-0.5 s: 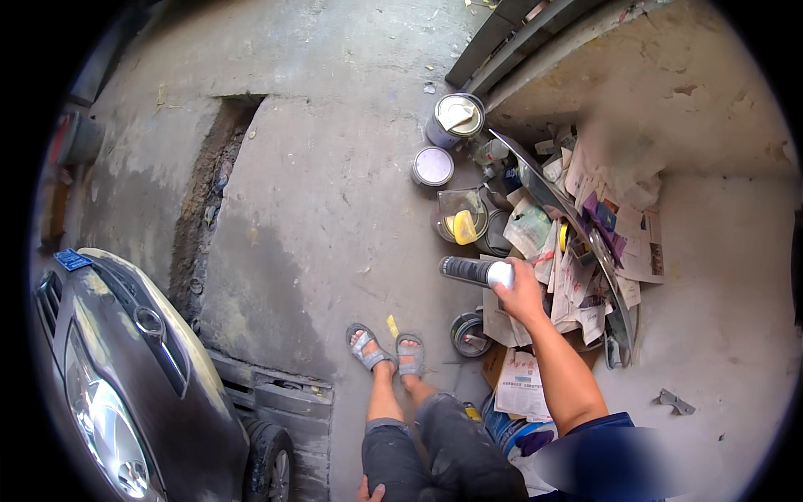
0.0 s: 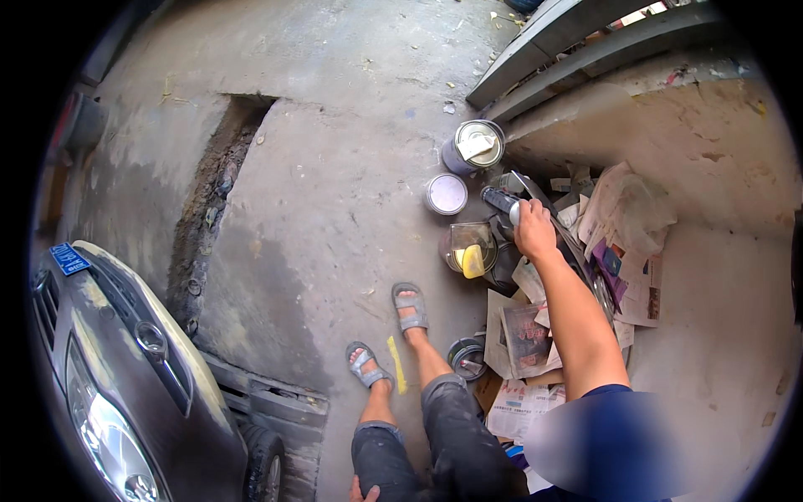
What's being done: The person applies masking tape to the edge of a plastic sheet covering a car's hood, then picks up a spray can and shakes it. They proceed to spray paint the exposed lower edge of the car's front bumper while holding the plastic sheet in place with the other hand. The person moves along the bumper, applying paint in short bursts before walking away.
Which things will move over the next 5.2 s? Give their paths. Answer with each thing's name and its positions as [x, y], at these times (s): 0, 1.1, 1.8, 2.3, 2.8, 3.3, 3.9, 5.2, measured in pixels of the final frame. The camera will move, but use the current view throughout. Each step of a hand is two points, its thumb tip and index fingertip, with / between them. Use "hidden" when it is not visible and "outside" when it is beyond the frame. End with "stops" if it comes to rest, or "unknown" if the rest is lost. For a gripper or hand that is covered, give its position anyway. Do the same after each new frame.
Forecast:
black spray can with white cap: [504, 203] [503, 229] [504, 229] [502, 226] [506, 230] [501, 229] [512, 230] hidden
left hand: [374, 487]/[361, 483] [405, 484]/[386, 479] [407, 482]/[388, 476] [407, 483]/[385, 478] [408, 479]/[387, 474] [408, 478]/[389, 473] [412, 478]/[389, 474] [428, 492]/[431, 487]
right hand: [519, 225]/[522, 203] [514, 231]/[519, 225] [480, 257]/[483, 242] [520, 241]/[521, 228] [521, 244]/[524, 225] [518, 243]/[519, 230] [462, 304]/[464, 288] [413, 300]/[409, 297]

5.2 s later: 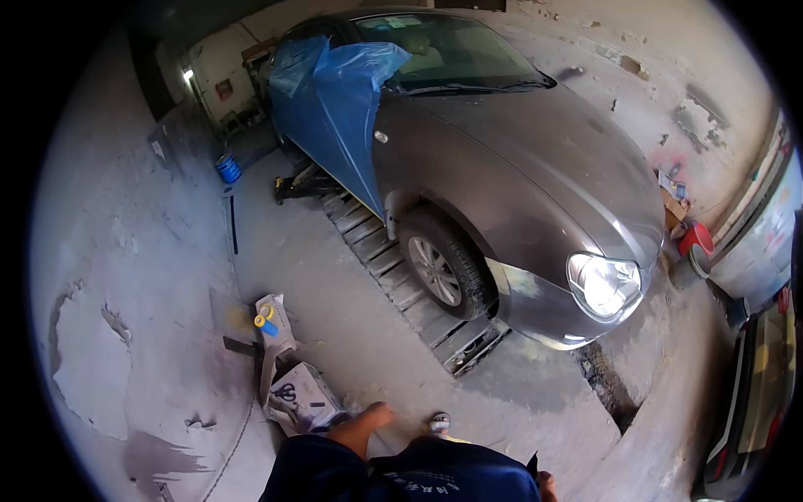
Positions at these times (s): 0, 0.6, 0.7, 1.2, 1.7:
left hand: [396, 419]/[390, 419] [408, 426]/[404, 429] [404, 428]/[401, 430] [399, 437]/[397, 437] [395, 436]/[391, 440]
right hand: [528, 483]/[528, 481] [550, 471]/[548, 471] [548, 472]/[545, 472] [548, 475]/[545, 475] [534, 482]/[529, 488]

